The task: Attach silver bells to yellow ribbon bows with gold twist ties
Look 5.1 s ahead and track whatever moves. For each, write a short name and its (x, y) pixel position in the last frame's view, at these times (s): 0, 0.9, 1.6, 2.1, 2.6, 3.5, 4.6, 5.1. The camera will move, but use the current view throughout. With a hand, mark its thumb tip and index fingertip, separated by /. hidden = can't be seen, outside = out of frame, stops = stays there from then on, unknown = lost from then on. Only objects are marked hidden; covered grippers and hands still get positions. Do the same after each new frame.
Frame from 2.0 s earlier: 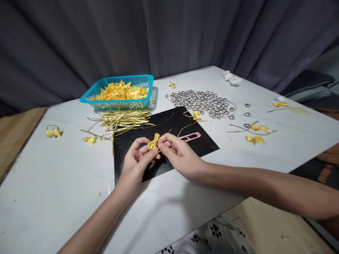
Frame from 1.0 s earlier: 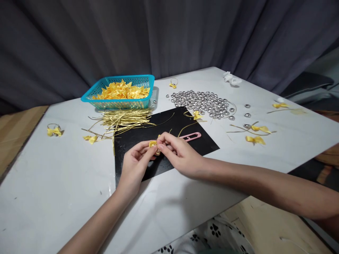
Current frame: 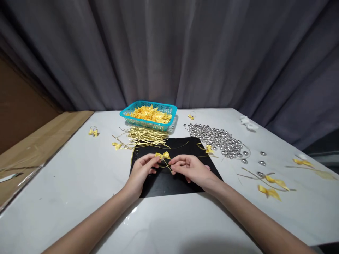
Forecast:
yellow ribbon bow with gold twist tie and silver bell: (163, 156) (159, 152) (164, 156) (166, 161) (166, 160) (164, 159) (166, 159) (167, 161)
left hand: (162, 156)/(161, 158) (158, 153)/(155, 154) (163, 159)/(163, 155) (169, 166)/(170, 161) (167, 165)/(169, 156) (164, 157)/(163, 159) (164, 158)/(163, 159) (167, 160)/(165, 160)
right hand: (168, 166)/(168, 165) (164, 165)/(167, 158) (168, 159)/(167, 161) (169, 161)/(168, 161) (170, 163)/(166, 163) (166, 163)/(165, 173) (164, 167)/(163, 169) (168, 162)/(168, 165)

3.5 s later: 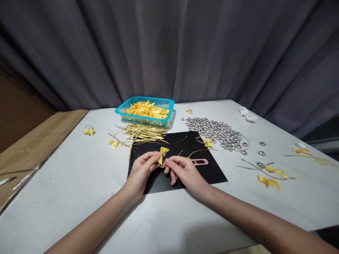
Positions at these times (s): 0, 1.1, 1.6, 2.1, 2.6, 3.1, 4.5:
yellow ribbon bow with gold twist tie and silver bell: (162, 155) (164, 155) (165, 157) (166, 156) (165, 157) (164, 161) (171, 168)
left hand: (162, 153)/(161, 155) (162, 154)/(161, 155) (165, 156)/(164, 156) (167, 159)/(165, 157) (167, 159)/(163, 159) (168, 157)/(166, 162) (171, 171)/(168, 171)
right hand: (164, 159)/(164, 169) (163, 163)/(161, 165) (166, 158)/(167, 161) (166, 158)/(169, 162) (166, 158)/(167, 162) (173, 159)/(170, 162) (172, 165)/(175, 164)

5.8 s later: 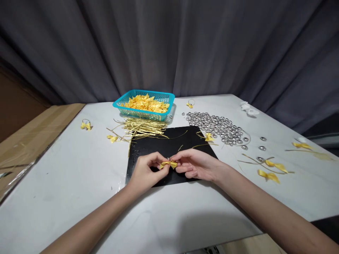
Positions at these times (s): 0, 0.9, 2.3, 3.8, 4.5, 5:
yellow ribbon bow with gold twist tie and silver bell: (169, 164) (166, 162) (166, 158) (168, 160) (168, 157) (168, 157)
left hand: (170, 166)/(169, 167) (167, 164)/(165, 164) (169, 164)/(165, 160) (171, 163)/(167, 160) (169, 158)/(166, 156) (170, 161)/(166, 158)
right hand: (171, 160)/(177, 159) (169, 159)/(170, 161) (173, 152)/(172, 156) (169, 155)/(170, 156) stops

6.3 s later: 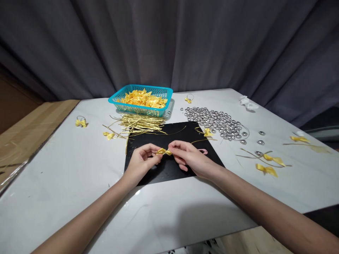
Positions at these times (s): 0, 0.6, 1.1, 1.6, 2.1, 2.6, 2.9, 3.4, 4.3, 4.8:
right hand: (167, 148)/(170, 151) (168, 148)/(173, 151) (166, 150)/(170, 153) (165, 153)/(167, 155) (166, 150)/(165, 159) (166, 148)/(169, 151) (167, 147)/(170, 150) (168, 147)/(170, 151) (170, 148)/(171, 153) (171, 150)/(171, 156)

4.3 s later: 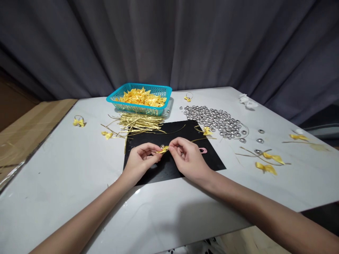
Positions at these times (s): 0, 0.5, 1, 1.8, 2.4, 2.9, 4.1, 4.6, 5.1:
left hand: (165, 155)/(162, 152) (164, 156)/(163, 153) (165, 152)/(164, 146) (166, 150)/(165, 152) (165, 150)/(162, 149) (164, 150)/(162, 146) (163, 148)/(163, 151) (164, 148)/(163, 151) (162, 145)/(160, 149)
right hand: (169, 147)/(170, 152) (170, 149)/(170, 155) (169, 152)/(168, 155) (167, 152)/(165, 156) (166, 153)/(163, 155) (163, 150)/(162, 150) (160, 150)/(171, 152) (161, 152)/(176, 157) (160, 158)/(161, 158)

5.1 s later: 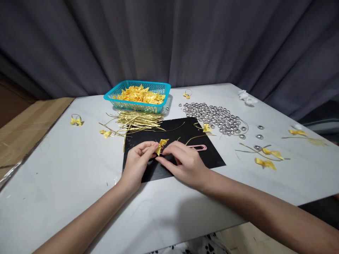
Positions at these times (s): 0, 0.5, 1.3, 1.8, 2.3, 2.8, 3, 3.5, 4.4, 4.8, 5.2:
yellow ribbon bow with gold twist tie and silver bell: (160, 146) (159, 146) (158, 145) (159, 148) (160, 149) (164, 151) (166, 155) (166, 157) (168, 158) stops
left hand: (161, 143)/(159, 146) (159, 144)/(158, 145) (162, 147)/(160, 145) (163, 146)/(164, 144) (167, 152)/(167, 147) (164, 148)/(164, 150) (167, 151)/(167, 156) (167, 154)/(167, 159) (168, 156)/(167, 162) stops
right hand: (160, 156)/(161, 156) (161, 149)/(160, 153) (163, 150)/(163, 149) (164, 149)/(162, 151) (164, 146)/(164, 148) (163, 146)/(166, 147) (161, 147)/(162, 147) (162, 150)/(163, 151) (171, 133)/(174, 138) (171, 133)/(173, 139) (176, 134)/(179, 140)

